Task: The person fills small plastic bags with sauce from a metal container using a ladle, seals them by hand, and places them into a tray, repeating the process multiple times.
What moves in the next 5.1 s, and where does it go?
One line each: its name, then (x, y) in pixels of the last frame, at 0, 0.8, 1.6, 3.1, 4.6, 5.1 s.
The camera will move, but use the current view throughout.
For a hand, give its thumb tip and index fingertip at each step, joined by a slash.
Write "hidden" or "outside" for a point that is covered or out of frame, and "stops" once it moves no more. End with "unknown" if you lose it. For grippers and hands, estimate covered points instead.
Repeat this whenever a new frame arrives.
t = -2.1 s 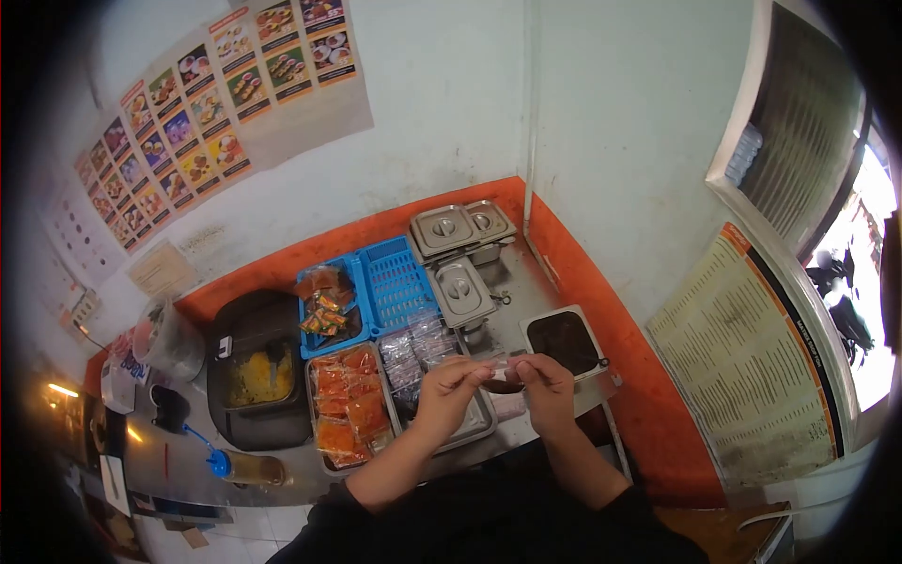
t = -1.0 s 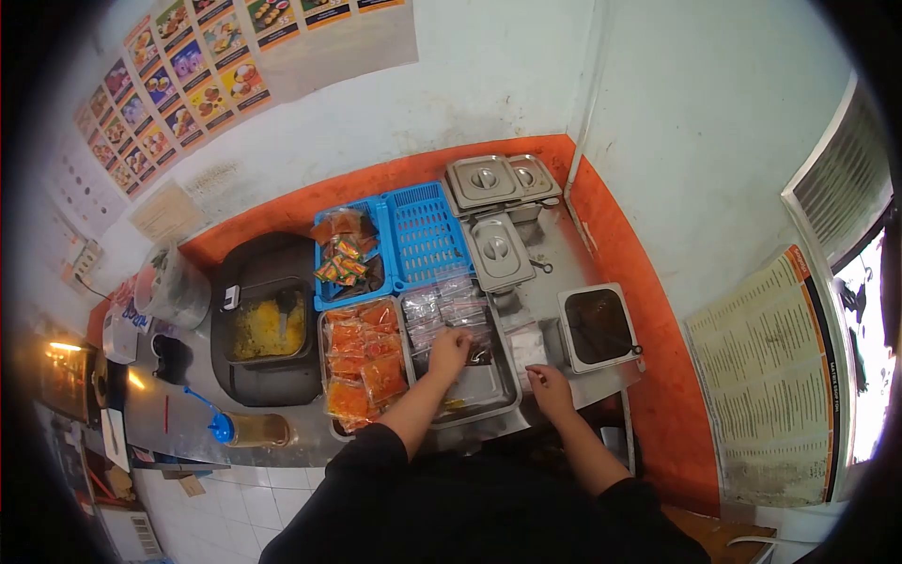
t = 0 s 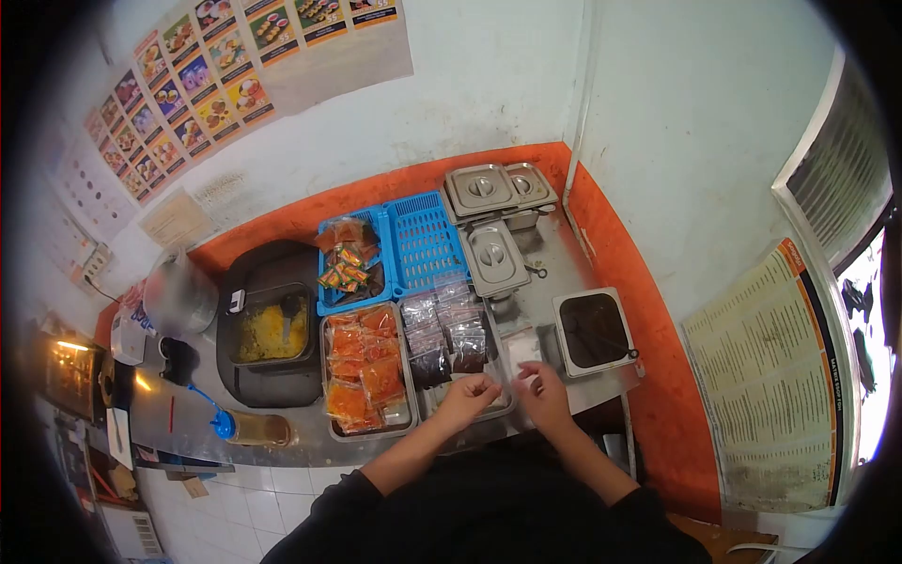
small clear zip bag: (512, 391) (531, 392) (516, 376) (587, 308) (587, 314) (587, 359)
dark long-handled ladle: (612, 345) (612, 345) (612, 344) (640, 326) (614, 353) (614, 351)
left hand: (498, 384)/(495, 392) (527, 388)/(516, 386) (529, 394)/(518, 356) (597, 322)/(587, 291) (587, 319)/(594, 294) (575, 353)/(579, 342)
right hand: (512, 383)/(519, 373) (533, 388)/(529, 381) (629, 355)/(631, 354) (678, 375)/(674, 367) (635, 361)/(642, 351) (597, 350)/(594, 341)

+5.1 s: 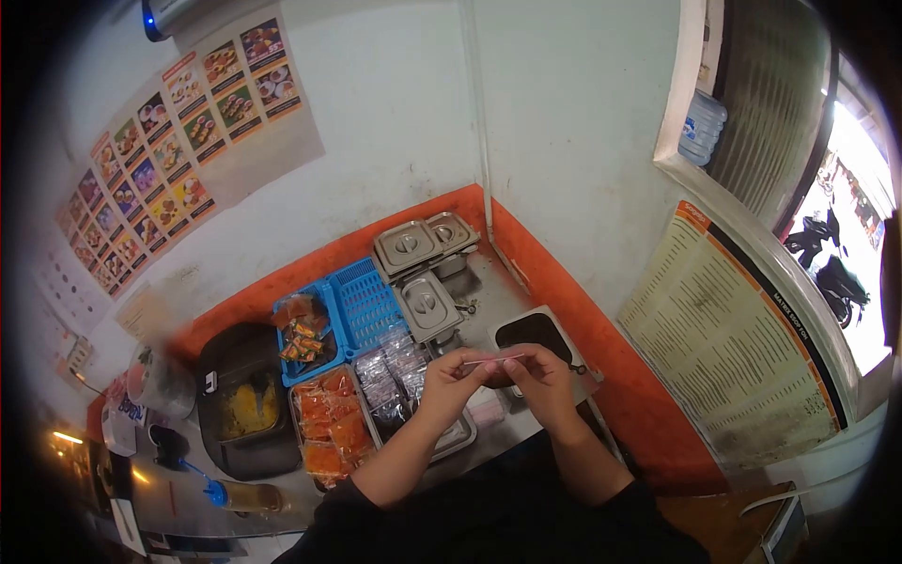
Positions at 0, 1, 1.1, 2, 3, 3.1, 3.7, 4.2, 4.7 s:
small clear zip bag: (498, 371) (417, 424) (426, 439) (420, 389) stops
small clear zip bag: hidden hidden hidden (474, 391) (470, 431) (473, 426) (485, 419) (465, 399) (462, 395)
left hand: (491, 369)/(493, 359) (412, 424)/(416, 418) (415, 443)/(421, 438) (412, 386)/(403, 376) (467, 429)/(462, 435) (466, 427)/(459, 433) (489, 426)/(488, 399) (482, 419)/(462, 377) (481, 411)/(461, 376)
right hand: (511, 362)/(507, 355) (433, 420)/(429, 419) (442, 434)/(438, 434) (478, 396)/(478, 392) (470, 433)/(473, 427) (482, 423)/(484, 418) (492, 418)/(490, 407) (575, 360)/(578, 362) (572, 364)/(576, 360)

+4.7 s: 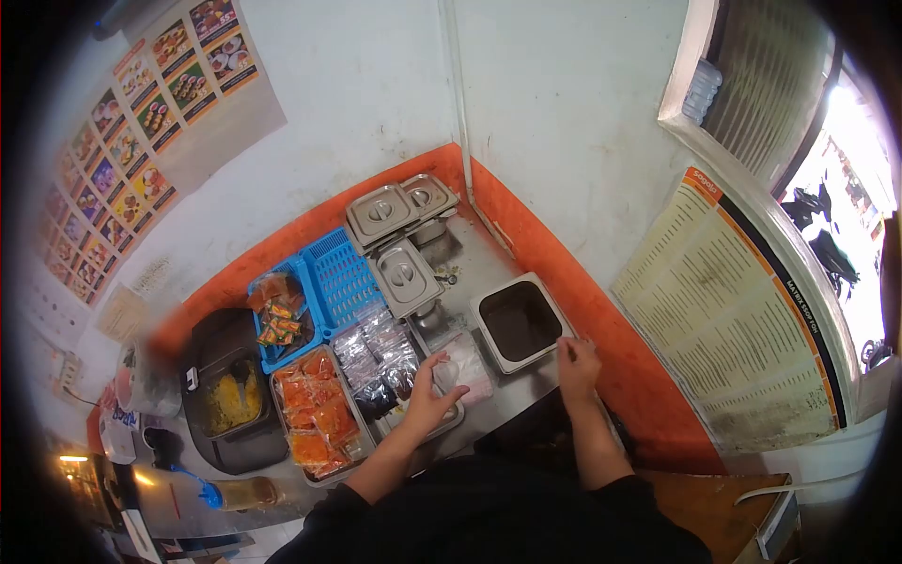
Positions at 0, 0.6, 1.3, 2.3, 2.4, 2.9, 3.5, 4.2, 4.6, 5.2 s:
small clear zip bag: (445, 376) (460, 326) (503, 304) (502, 303) (501, 304) (481, 363) (442, 374) (408, 386) (405, 421) (405, 367)
dark long-handled ladle: (547, 340) (538, 350) (552, 304) (563, 307) (563, 312) (552, 337) stops
left hand: (467, 392)/(443, 356) (474, 337)/(456, 305) (517, 314)/(504, 284) (514, 310)/(500, 280) (512, 310)/(499, 280) (480, 347)/(499, 320) (437, 361)/(440, 355) (405, 372)/(404, 366) (408, 422)/(405, 420) (396, 364)/(389, 360)
right hand: (563, 340)/(567, 335) (556, 360)/(550, 357) (606, 337)/(599, 331) (603, 342)/(598, 337) (599, 342)/(594, 337) (492, 358)/(490, 343) (453, 359)/(452, 353) (423, 369)/(420, 363) (424, 407)/(415, 403) (467, 372)/(465, 365)

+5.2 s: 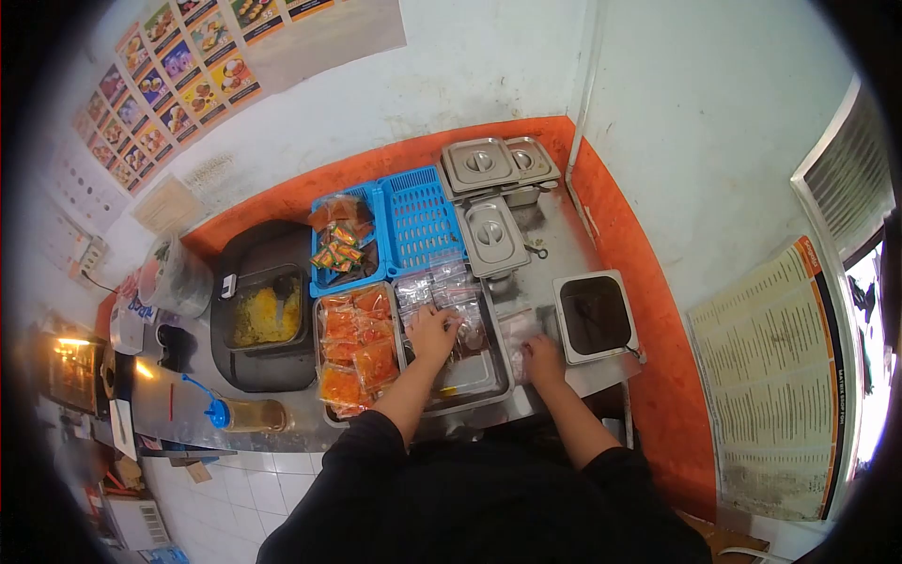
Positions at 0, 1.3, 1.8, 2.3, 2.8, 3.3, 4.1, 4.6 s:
small clear zip bag: (520, 350) (511, 378) (525, 367) (507, 359) (510, 344) (537, 304) (593, 293) (584, 288)
dark long-handled ladle: (617, 343) (617, 343) (617, 343) (617, 343) (596, 345) (599, 348) (639, 321) (631, 332)
left hand: (457, 322)/(450, 316) (502, 383)/(491, 386) (522, 385)/(527, 354) (519, 379)/(516, 338) (523, 364)/(508, 319) (549, 321)/(539, 281) (604, 309)/(600, 271) (592, 301)/(588, 268)
right hand: (526, 350)/(527, 343) (526, 375)/(522, 373) (530, 384)/(527, 374) (640, 346)/(642, 347) (602, 354)/(604, 349) (611, 365)/(608, 361) (664, 362)/(662, 354) (647, 366)/(647, 358)

